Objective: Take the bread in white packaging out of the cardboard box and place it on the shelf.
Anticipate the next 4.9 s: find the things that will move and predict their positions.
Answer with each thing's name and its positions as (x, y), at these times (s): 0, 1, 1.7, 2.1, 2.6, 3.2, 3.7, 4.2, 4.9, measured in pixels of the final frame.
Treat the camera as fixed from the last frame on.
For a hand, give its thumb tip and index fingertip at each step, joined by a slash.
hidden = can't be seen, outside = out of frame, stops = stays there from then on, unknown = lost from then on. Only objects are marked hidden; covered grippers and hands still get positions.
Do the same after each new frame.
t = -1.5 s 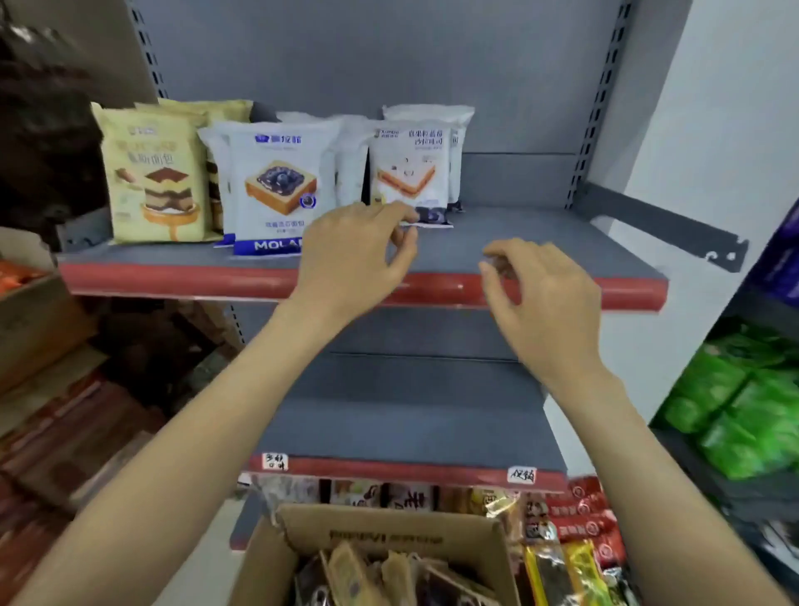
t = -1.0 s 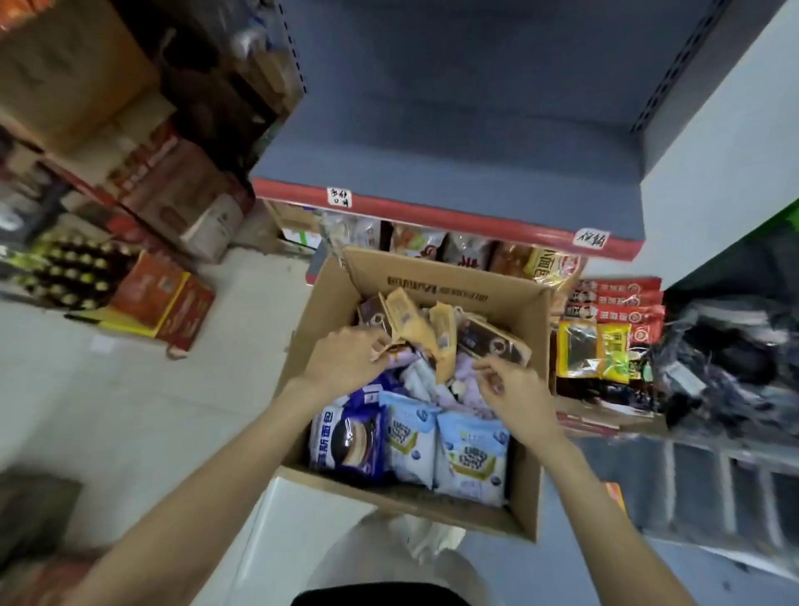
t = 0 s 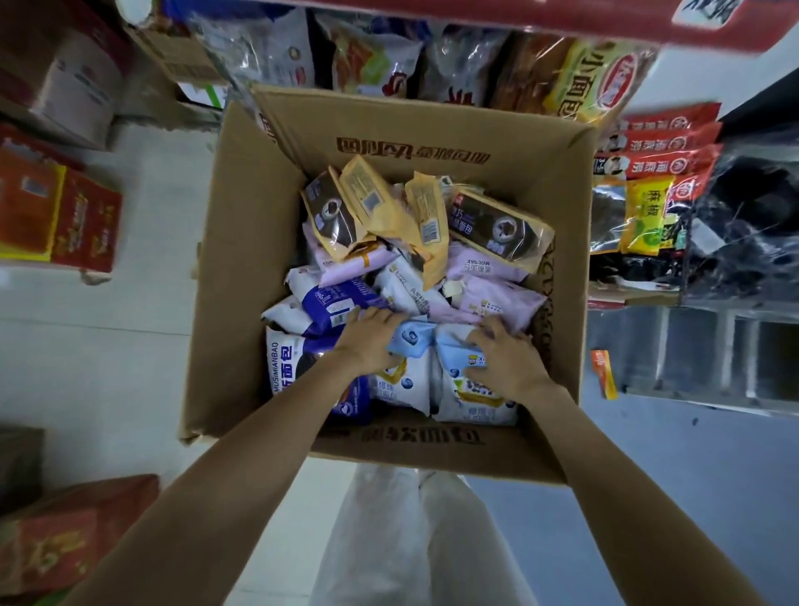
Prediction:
light blue and white toast bread pack: (406, 369) (404, 365) (379, 296) hidden hidden hidden hidden hidden hidden
light blue and white toast bread pack: (472, 381) (489, 369) (651, 289) hidden hidden hidden hidden hidden hidden
left hand: (401, 356)/(405, 310) (399, 348)/(398, 315) (342, 242)/(320, 239) unknown
right hand: (463, 366)/(468, 335) (501, 343)/(515, 335) (749, 242)/(774, 276) unknown

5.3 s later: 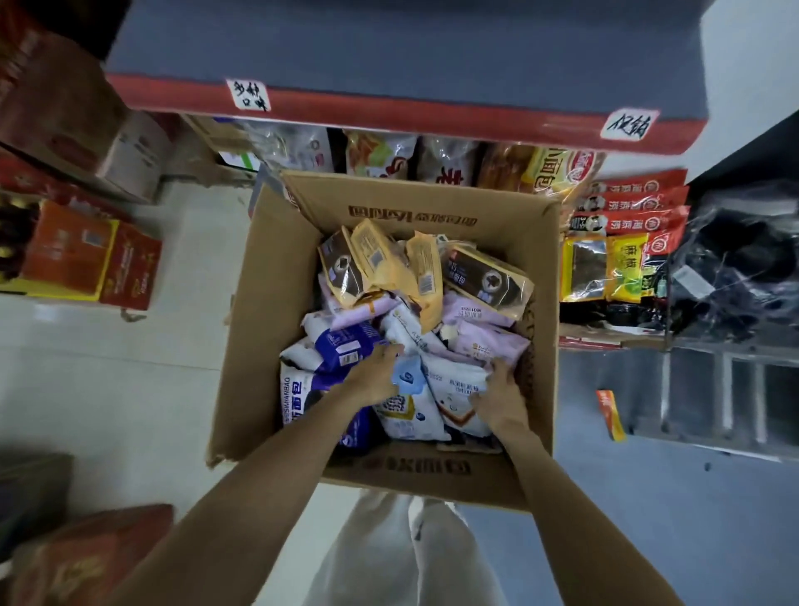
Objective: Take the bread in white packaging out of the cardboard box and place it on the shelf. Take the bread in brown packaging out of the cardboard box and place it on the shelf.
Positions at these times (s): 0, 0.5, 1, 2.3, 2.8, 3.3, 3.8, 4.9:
light blue and white toast bread pack: (407, 402) (416, 412) (436, 365) hidden hidden hidden hidden hidden
white sandwich toast pack: (457, 394) (456, 403) (500, 351) hidden hidden hidden hidden hidden
left hand: (394, 386)/(400, 343) (392, 391)/(404, 366) (410, 348)/(412, 337) unknown
right hand: (473, 395)/(493, 359) (475, 407)/(481, 386) (536, 354)/(533, 351) unknown

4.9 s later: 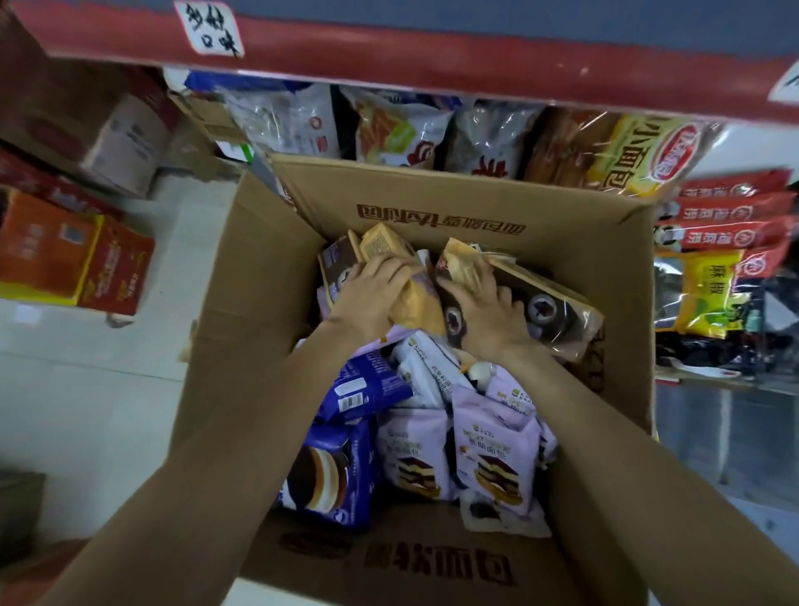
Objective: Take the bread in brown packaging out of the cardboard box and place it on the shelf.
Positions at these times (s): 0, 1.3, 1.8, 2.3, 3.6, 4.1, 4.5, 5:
brown chocolate bread pack: (402, 275) (447, 364) hidden hidden hidden hidden hidden hidden
brown chocolate bread pack: (459, 285) outside hidden hidden hidden hidden hidden hidden
brown chocolate bread pack: (340, 265) (340, 265) (340, 265) (340, 265) (340, 265) (340, 265) (340, 265) (349, 280)
brown chocolate bread pack: (547, 312) (547, 312) (547, 312) (547, 312) (547, 312) (547, 312) (547, 312) (511, 301)
left hand: (390, 310)/(415, 262) (422, 234)/(416, 218) unknown
right hand: (453, 332)/(443, 274) outside unknown

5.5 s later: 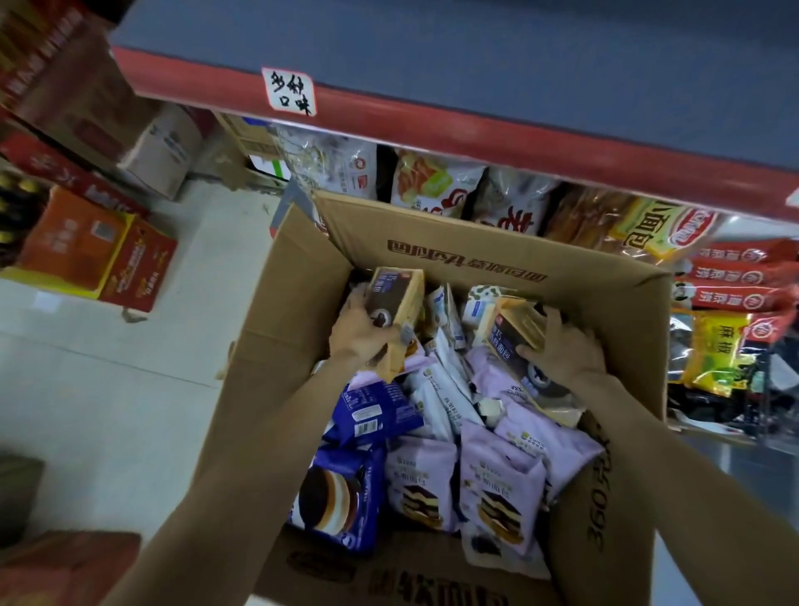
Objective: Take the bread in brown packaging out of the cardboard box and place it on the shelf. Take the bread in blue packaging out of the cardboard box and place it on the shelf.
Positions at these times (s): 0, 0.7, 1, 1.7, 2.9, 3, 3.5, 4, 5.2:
brown chocolate bread pack: (392, 316) (410, 359) (428, 374) hidden hidden hidden hidden hidden hidden
brown chocolate bread pack: (529, 359) (520, 375) (618, 422) hidden hidden hidden hidden hidden hidden
dark blue mousse bread pack: (372, 412) (372, 412) (372, 412) (372, 412) (372, 412) (372, 412) (372, 412) (372, 412) (341, 396)
left hand: (404, 327)/(368, 293) (428, 352)/(392, 306) (445, 368)/(388, 283) unknown
right hand: (517, 346)/(546, 311) (516, 365)/(529, 327) (659, 423)/(664, 359) unknown

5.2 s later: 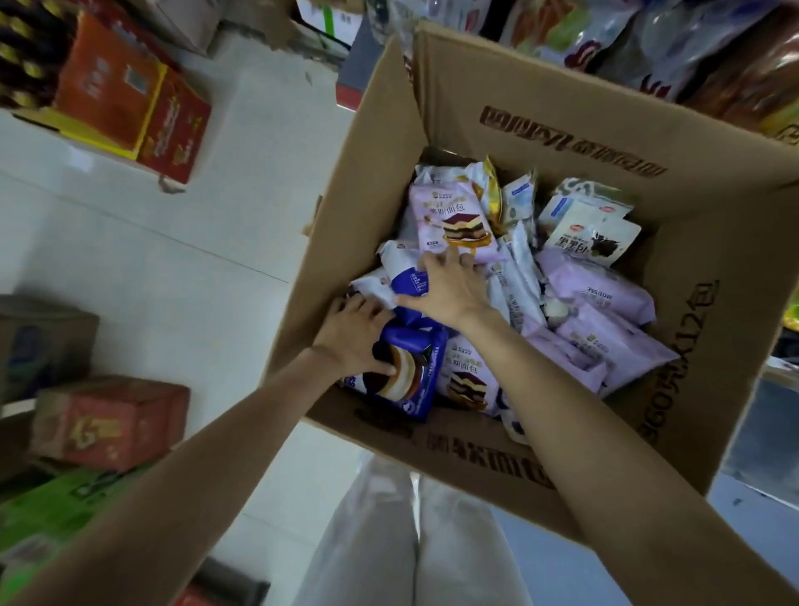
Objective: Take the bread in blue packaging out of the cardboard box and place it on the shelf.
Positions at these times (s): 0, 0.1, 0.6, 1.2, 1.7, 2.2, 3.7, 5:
dark blue mousse bread pack: (397, 369) (396, 369) (396, 369) (398, 328) (377, 262) outside outside outside
dark blue mousse bread pack: (409, 277) (405, 278) (419, 287) (519, 261) (706, 282) outside outside outside
left hand: (396, 365)/(393, 305) (397, 365)/(394, 306) (397, 366)/(393, 310) (407, 310)/(367, 278) (336, 277)/(323, 230) outside outside outside
right hand: (396, 300)/(426, 263) (392, 309)/(420, 254) (443, 303)/(423, 310) (535, 276)/(568, 233) (718, 282)/(761, 192) (556, 67)/outside unknown

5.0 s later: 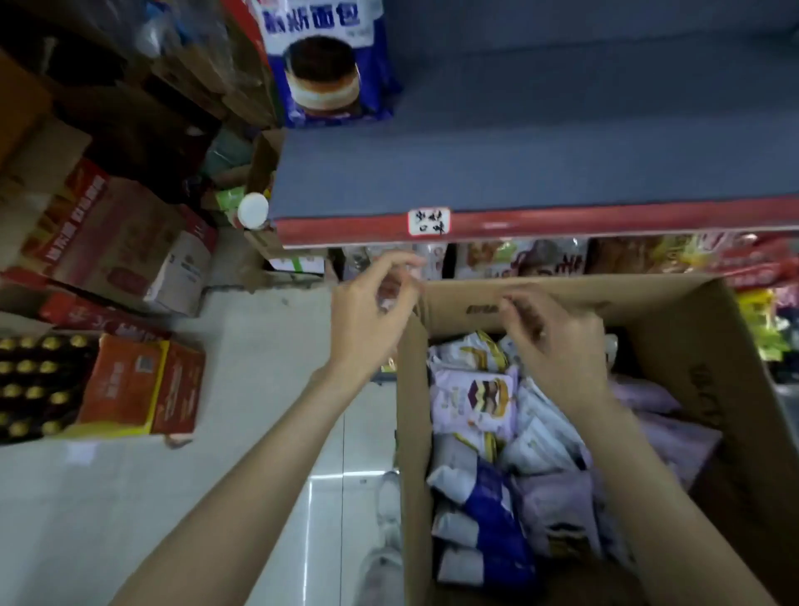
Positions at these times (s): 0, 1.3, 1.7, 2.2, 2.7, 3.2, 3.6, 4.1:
dark blue mousse bread pack: (472, 481) (492, 437) (607, 405) (511, 211) (373, 85) (381, 91) stops
dark blue mousse bread pack: (481, 531) (507, 515) (489, 472) (326, 336) (257, 225) (316, 123) (304, 130) (304, 130)
left hand: (415, 269)/(424, 260) (489, 529)/(484, 491) (501, 523)/(455, 460) (299, 373)/(230, 308) (202, 171)/(175, 119) (321, 62)/outside (296, 109)/(291, 70) (426, 438)/(414, 395)
right hand: (507, 298)/(502, 296) (527, 454)/(530, 414) (663, 448)/(683, 408) (560, 236)/(579, 204) (388, 101)/(419, 87) (354, 173)/(370, 111) (382, 189)/(384, 132) (538, 461)/(533, 455)

